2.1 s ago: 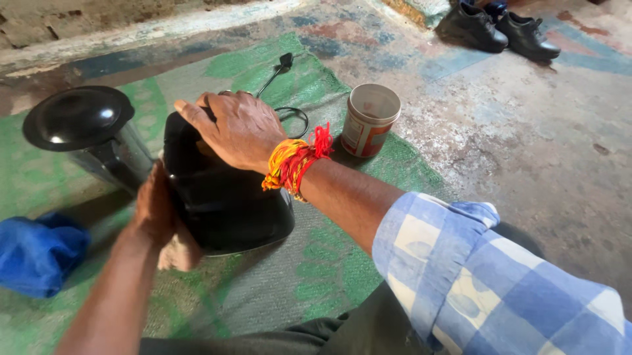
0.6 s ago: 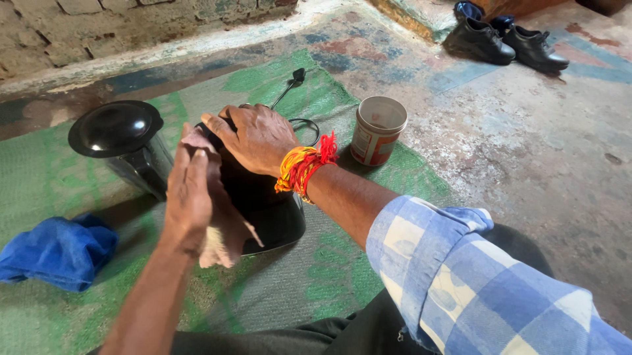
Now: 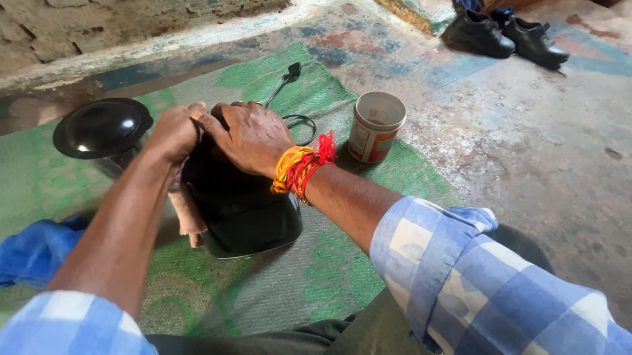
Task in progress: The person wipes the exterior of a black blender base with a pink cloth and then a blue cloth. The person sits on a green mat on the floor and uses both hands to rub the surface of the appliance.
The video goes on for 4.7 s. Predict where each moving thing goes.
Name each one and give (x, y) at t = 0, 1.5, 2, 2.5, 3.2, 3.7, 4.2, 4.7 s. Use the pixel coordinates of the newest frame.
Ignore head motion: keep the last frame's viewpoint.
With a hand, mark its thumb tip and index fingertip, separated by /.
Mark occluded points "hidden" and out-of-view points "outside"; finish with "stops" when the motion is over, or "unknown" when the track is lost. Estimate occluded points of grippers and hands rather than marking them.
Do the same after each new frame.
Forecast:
pink cloth: (188, 202) (191, 198) (218, 207) (226, 209) (196, 218) (219, 235) (210, 228) (199, 244)
left hand: (203, 110)/(209, 126) (209, 107)/(219, 122) (193, 141)/(187, 118) (200, 154)/(185, 130) (176, 128)/(205, 131) (180, 170)/(198, 161) (176, 155)/(192, 150) (194, 146)/(218, 146)

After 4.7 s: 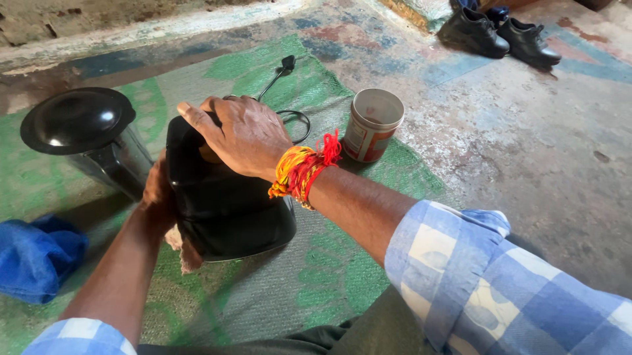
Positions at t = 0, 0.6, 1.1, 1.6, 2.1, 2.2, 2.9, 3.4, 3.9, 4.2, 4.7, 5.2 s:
pink cloth: (184, 247) (192, 250) (203, 239) (207, 239) (197, 247) (194, 242) (199, 256) (220, 233) (201, 258) (209, 237) (209, 258) (205, 233)
left hand: (179, 141)/(205, 140) (162, 175)/(191, 164) (161, 205)/(185, 199) (157, 200)/(177, 202) (171, 218)/(173, 208) (170, 204)/(172, 187) (186, 214)/(184, 205) (162, 195)/(178, 161) (176, 218)/(176, 198) (177, 188)/(178, 156) (161, 183)/(176, 162) (151, 153)/(167, 140)
right hand: (206, 128)/(179, 106) (197, 124)/(174, 104) (207, 127)/(180, 104) (202, 123)/(177, 102) (206, 122)/(180, 100) (208, 124)/(176, 100) (213, 122)/(183, 99) (213, 122)/(191, 99) (212, 123)/(187, 102) (210, 124)/(186, 101) (202, 120)/(191, 106) (211, 123)/(181, 102)

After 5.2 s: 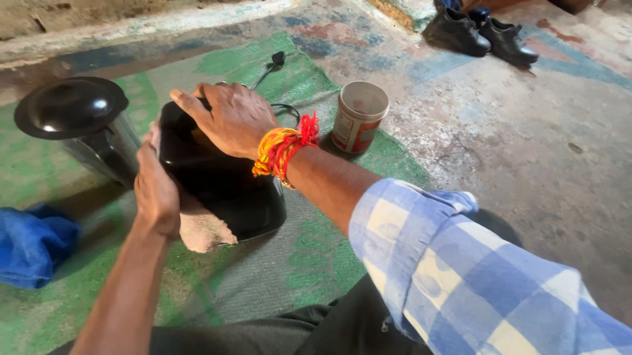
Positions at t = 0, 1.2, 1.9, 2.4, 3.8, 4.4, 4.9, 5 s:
pink cloth: (196, 219) (195, 209) (178, 223) (180, 226) (166, 213) (170, 199) (201, 190) (196, 187)
left hand: (142, 141)/(157, 130) (135, 129)/(150, 107) (165, 131)/(193, 129) (155, 127)/(193, 129) (182, 142)/(197, 142) (143, 127)/(176, 117) (187, 178)/(152, 137) (192, 172)/(147, 127)
right hand: (200, 112)/(170, 91) (198, 112)/(170, 90) (189, 108)/(171, 92) (194, 108)/(169, 91) (191, 109)/(169, 91) (181, 103)/(190, 101) (194, 109)/(171, 93) (194, 108)/(179, 95)

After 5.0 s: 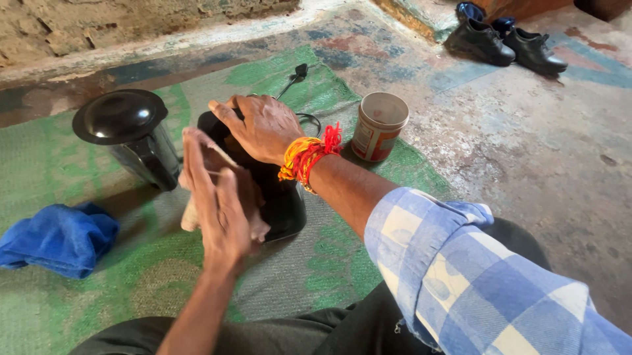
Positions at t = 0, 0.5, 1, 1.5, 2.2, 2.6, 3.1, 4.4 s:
pink cloth: (229, 189) (213, 195) (203, 191) (227, 204) (224, 228) (159, 254) (155, 306) (155, 306)
blue cloth: (60, 239) (60, 239) (60, 239) (60, 239) (60, 239) (60, 239) (60, 239) (15, 257)
left hand: (226, 176)/(190, 135) (207, 124)/(206, 101) (209, 103)/(222, 117) (199, 155)/(193, 138) (198, 222)/(195, 201) (102, 234)/(110, 234) (85, 259)/(41, 243) (36, 247)/outside
right hand: (227, 117)/(214, 106) (236, 123)/(213, 105) (233, 124)/(211, 104) (230, 123)/(207, 105) (212, 121)/(229, 113) (203, 118)/(224, 109) (99, 207)/(112, 171) (39, 259)/(13, 224)

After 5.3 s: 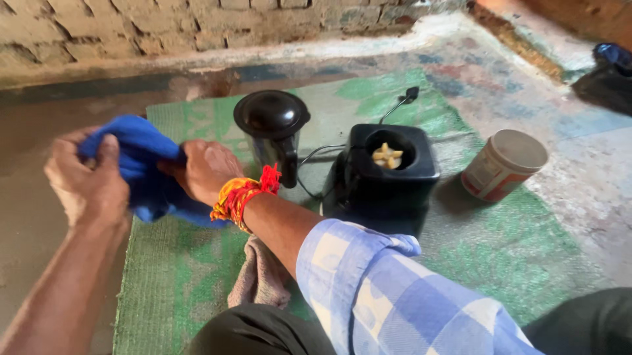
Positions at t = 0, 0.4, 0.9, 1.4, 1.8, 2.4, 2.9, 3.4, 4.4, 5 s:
blue cloth: (148, 168) (170, 189) (239, 180) (267, 195) (262, 182) (283, 195) (275, 189) (255, 218) (272, 172) (355, 157)
left hand: (112, 138)/(99, 132) (81, 119)/(18, 124) (218, 189)/(249, 191) (252, 196)/(263, 200) (248, 203)/(286, 196) (305, 213)/(328, 203) (300, 213)/(346, 191) (225, 208)/(260, 179) (230, 154)/(271, 128) (369, 131)/(373, 142)
right hand: (159, 164)/(184, 162) (148, 114)/(191, 116) (174, 116)/(210, 101) (192, 100)/(241, 69) (238, 83)/(259, 68) (267, 67)/(264, 78) (256, 55)/(250, 100) (289, 186)/(316, 167) (411, 127)/(420, 131) (404, 137)/(406, 133)

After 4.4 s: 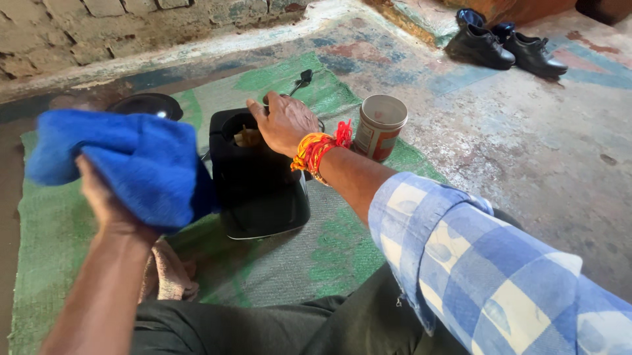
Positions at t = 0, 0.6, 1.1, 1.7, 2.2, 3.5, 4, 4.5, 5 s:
blue cloth: (133, 166) (219, 139) (222, 135) (232, 153) (217, 135) (217, 133) (227, 163) (227, 140) (207, 140)
left hand: (72, 156)/(125, 128) (218, 115)/(231, 124) (221, 103)/(235, 124) (222, 128)/(224, 129) (226, 96)/(237, 108) (223, 95)/(240, 107) (215, 139)/(222, 138) (223, 122)/(217, 125) (202, 123)/(219, 127)
right hand: (250, 104)/(270, 107) (251, 114)/(257, 111) (252, 109)/(260, 114) (257, 112)/(260, 111) (254, 112)/(256, 111) (255, 114)/(259, 112) (254, 109)/(258, 113) (258, 116)/(259, 110) (249, 107)/(254, 110)

